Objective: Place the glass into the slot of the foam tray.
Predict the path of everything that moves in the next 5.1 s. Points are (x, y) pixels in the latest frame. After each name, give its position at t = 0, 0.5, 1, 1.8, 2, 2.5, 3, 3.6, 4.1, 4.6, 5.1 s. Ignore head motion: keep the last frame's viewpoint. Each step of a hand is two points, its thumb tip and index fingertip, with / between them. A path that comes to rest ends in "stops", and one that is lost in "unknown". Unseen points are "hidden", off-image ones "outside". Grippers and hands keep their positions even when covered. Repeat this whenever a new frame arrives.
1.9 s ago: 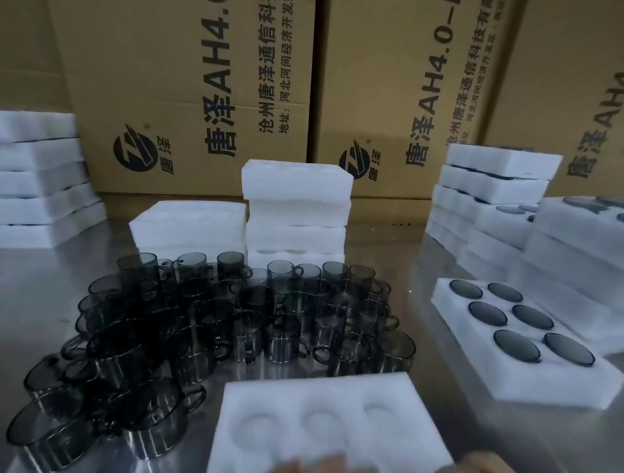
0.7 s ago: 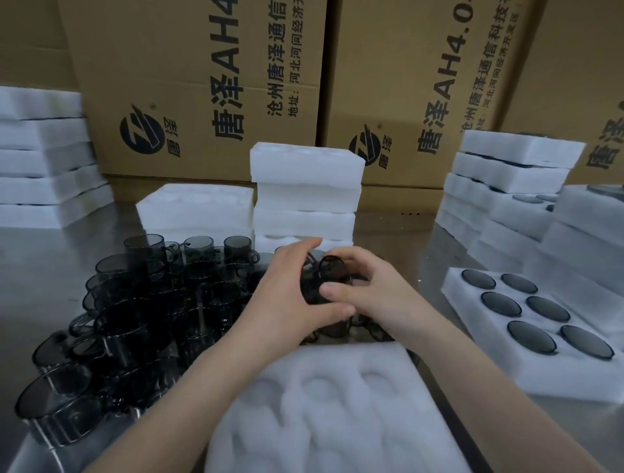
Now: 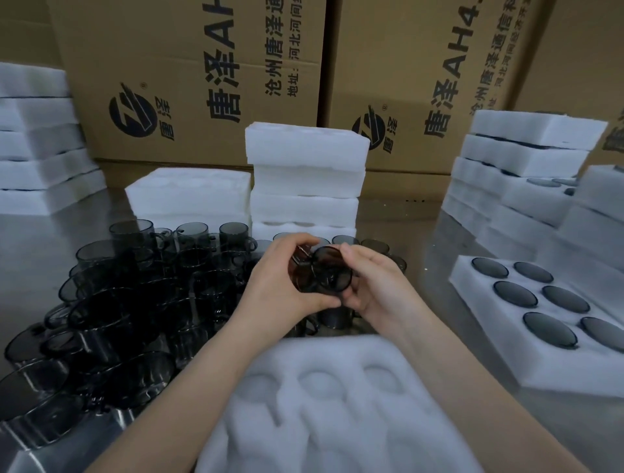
smoky glass mug: (321, 270) (319, 276) (323, 262) (322, 280) (330, 276) (322, 271) (328, 268) (320, 269) (316, 275) (311, 262) (315, 269)
left hand: (340, 304)/(324, 242) (340, 308)/(331, 250) (343, 294)/(317, 244) (326, 309)/(332, 250) (330, 307)/(334, 247) (324, 300)/(321, 246) (315, 293)/(332, 237) (331, 303)/(318, 248) (271, 297)/(324, 249) (320, 291)/(311, 240) (287, 292)/(318, 241)
right hand: (336, 249)/(322, 255) (304, 283)/(329, 265) (345, 241)/(322, 247) (330, 258)/(333, 258) (347, 245)/(334, 254) (320, 279)/(333, 257) (347, 240)/(332, 254) (349, 247)/(337, 263) (334, 248)/(353, 289) (336, 261)/(331, 263) (347, 256)/(328, 256)

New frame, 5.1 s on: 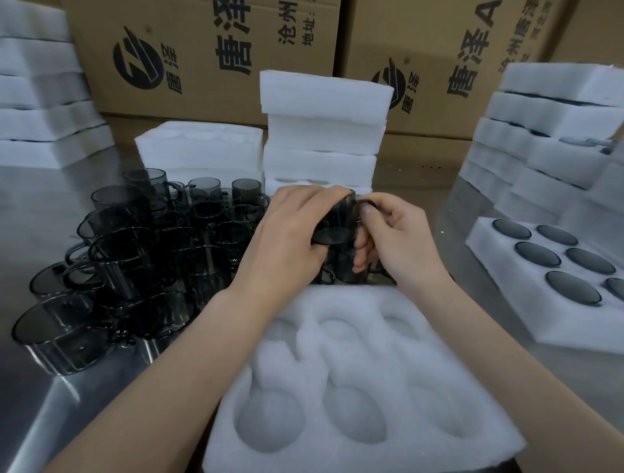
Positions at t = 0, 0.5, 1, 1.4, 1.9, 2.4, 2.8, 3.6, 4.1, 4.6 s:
smoky glass mug: (333, 218) (336, 214) (340, 221) (342, 231) (334, 219) (354, 213) (352, 225) (350, 224) (358, 216) (340, 212)
left hand: (304, 241)/(338, 188) (347, 245)/(342, 182) (342, 251)/(345, 184) (340, 259)/(352, 200) (354, 246)/(348, 183) (353, 250)/(348, 188) (352, 260)/(359, 181) (361, 256)/(341, 173) (371, 254)/(330, 167) (343, 237)/(340, 197)
right hand: (367, 207)/(348, 205) (349, 209)/(328, 198) (359, 204)/(335, 194) (353, 202)/(336, 218) (344, 208)/(328, 188) (372, 177)/(323, 192) (365, 187)/(335, 204) (352, 199)/(331, 194) (379, 187)/(367, 195) (348, 210)/(348, 186)

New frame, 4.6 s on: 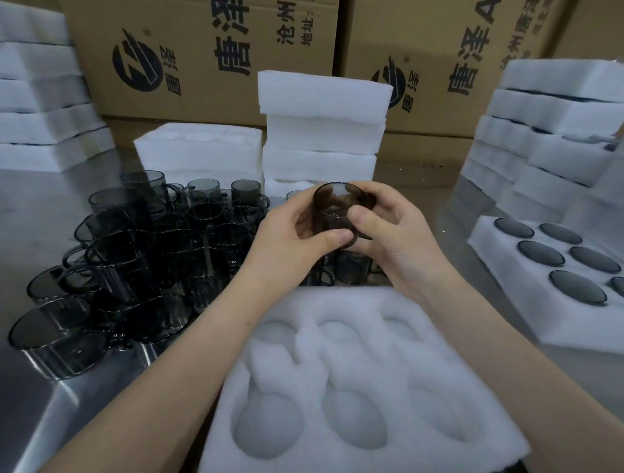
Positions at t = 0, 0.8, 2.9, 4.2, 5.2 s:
white six-slot foam tray: (346, 364) (346, 364) (346, 364) (350, 358) (345, 342)
smoky glass mug: (339, 213) (342, 215) (259, 315) (277, 301) (277, 301)
smoky glass mug: hidden hidden (436, 283) (429, 247) (340, 235)
left hand: (342, 238)/(339, 197) (355, 245)/(350, 184) (284, 241)/(287, 245) (390, 315)/(397, 288) (346, 274)/(345, 193)
right hand: (347, 211)/(347, 186) (362, 200)/(350, 199) (245, 274)/(262, 276) (406, 228)/(418, 217) (327, 230)/(344, 222)

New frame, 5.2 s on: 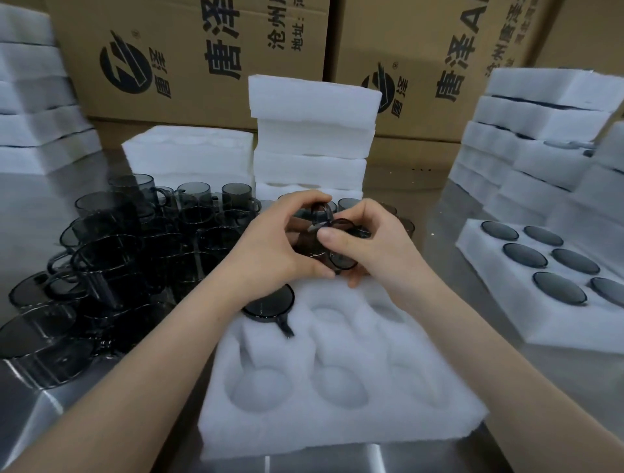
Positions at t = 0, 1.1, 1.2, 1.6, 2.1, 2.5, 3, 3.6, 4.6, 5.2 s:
smoky glass mug: (330, 240) (333, 242) (333, 234) (314, 225) (329, 238) (334, 239) (321, 213) (337, 232) (340, 243) (342, 224)
left hand: (336, 278)/(335, 198) (339, 277)/(348, 197) (332, 265)/(343, 177) (331, 249)/(324, 199) (350, 274)/(339, 210) (328, 272)/(344, 203) (324, 234)/(314, 174) (332, 261)/(343, 196) (335, 269)/(343, 206) (344, 251)/(328, 173)
right hand: (317, 235)/(335, 227) (348, 207)/(362, 232) (352, 206)/(350, 216) (337, 222)/(333, 206) (344, 218)/(339, 225) (348, 205)/(363, 249) (337, 234)/(331, 248) (324, 249)/(339, 207) (338, 222)/(357, 224) (346, 219)/(349, 205)

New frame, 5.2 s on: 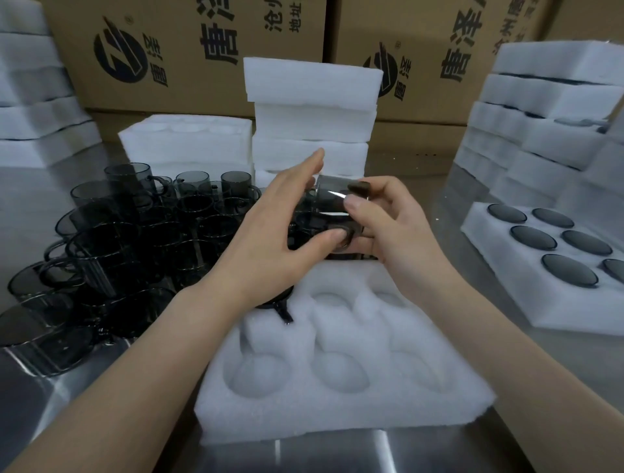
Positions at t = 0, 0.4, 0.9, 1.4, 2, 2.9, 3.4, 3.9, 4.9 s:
smoky glass mug: (340, 203) (330, 207) (343, 215) (351, 211) (348, 228) (346, 235) (351, 244) (327, 199) (339, 201)
left hand: (344, 234)/(326, 153) (340, 243)/(332, 174) (363, 247)/(358, 174) (354, 249)/(356, 169) (350, 254)/(360, 173) (356, 256)/(352, 168) (358, 262)/(371, 160) (343, 228)/(322, 161) (329, 232)/(325, 174)
right hand: (345, 201)/(349, 187) (323, 221)/(331, 178) (364, 178)/(335, 168) (370, 167)/(312, 183) (362, 181)/(330, 193) (339, 206)/(316, 185) (344, 200)/(324, 188) (355, 190)/(346, 174) (368, 186)/(340, 170)

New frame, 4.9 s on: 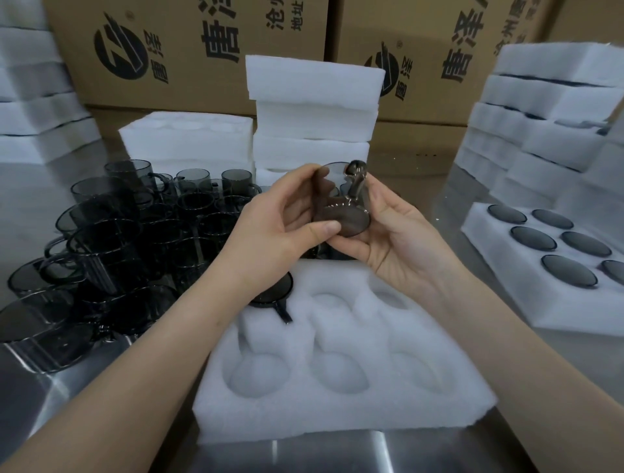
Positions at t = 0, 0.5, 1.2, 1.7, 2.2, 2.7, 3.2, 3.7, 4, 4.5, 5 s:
smoky glass mug: (341, 200) (343, 228) (334, 273) (331, 285) stops
smoky glass mug: hidden hidden hidden hidden (349, 245) (344, 216) (328, 217) (342, 223) (328, 206) (342, 220) (320, 196)
left hand: (331, 231)/(327, 173) (279, 223)/(307, 172) (287, 229)/(320, 217) (286, 232)/(323, 220) (291, 231)/(318, 235) (321, 229)/(330, 200) (344, 244)/(337, 192) (348, 253)/(350, 195) (338, 238)/(328, 187) (352, 252)/(339, 198) (337, 223)/(318, 156)
right hand: (370, 186)/(342, 169) (351, 211)/(345, 187) (335, 277)/(307, 242) (329, 307)/(302, 270) (366, 237)/(352, 230) (361, 212)/(359, 215) (325, 240)/(333, 194) (365, 185)/(360, 207) (344, 219)/(328, 180) (359, 181)/(359, 199) (348, 207)/(342, 227)

